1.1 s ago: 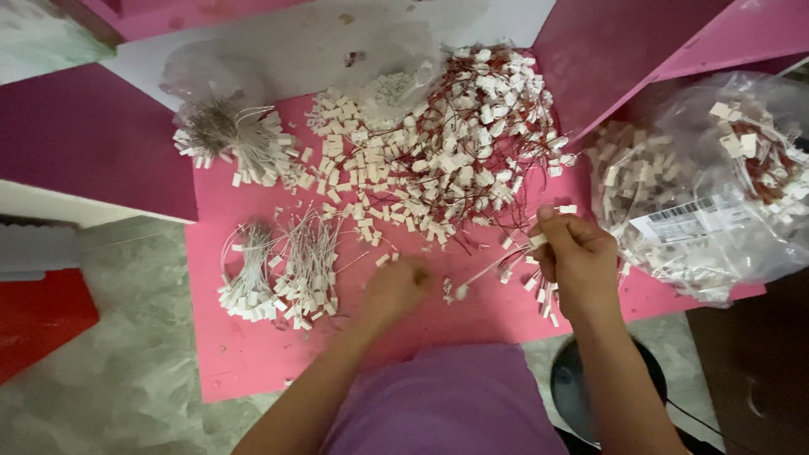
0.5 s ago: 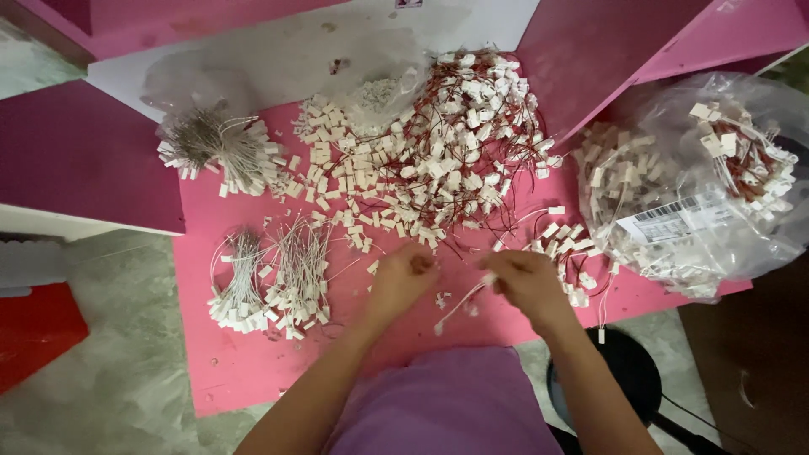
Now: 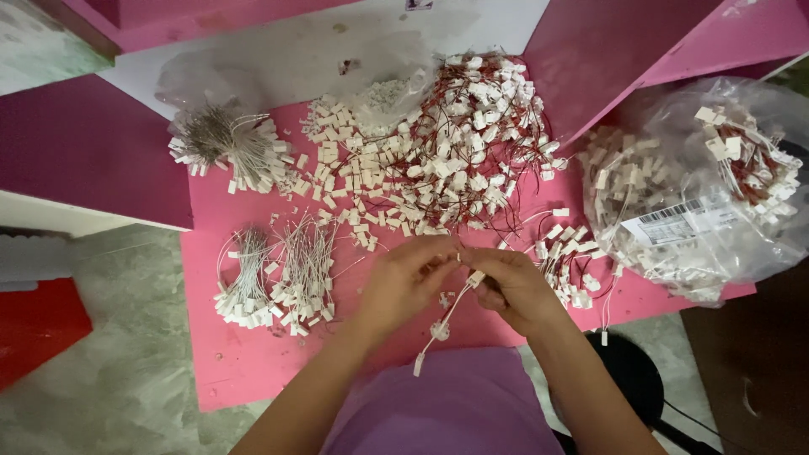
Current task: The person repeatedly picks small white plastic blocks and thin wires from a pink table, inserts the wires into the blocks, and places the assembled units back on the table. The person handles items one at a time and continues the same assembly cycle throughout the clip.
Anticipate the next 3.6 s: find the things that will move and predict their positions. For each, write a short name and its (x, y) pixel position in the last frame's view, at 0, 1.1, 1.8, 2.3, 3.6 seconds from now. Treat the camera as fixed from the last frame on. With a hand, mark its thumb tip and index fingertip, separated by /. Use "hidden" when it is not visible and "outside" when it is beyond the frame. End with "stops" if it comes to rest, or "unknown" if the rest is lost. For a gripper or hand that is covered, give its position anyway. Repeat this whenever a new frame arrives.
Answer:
white connector with wire leads: (458, 301) (465, 259) (466, 265) (502, 295) hidden
left hand: (452, 265)/(457, 249) (448, 268)/(455, 246) (451, 272)/(459, 254) (473, 290)/(480, 269) (424, 262)/(424, 249)
right hand: (475, 256)/(460, 257) (482, 250)/(471, 252) (478, 253)/(465, 258) (545, 261)/(531, 261) (457, 251)/(451, 246)

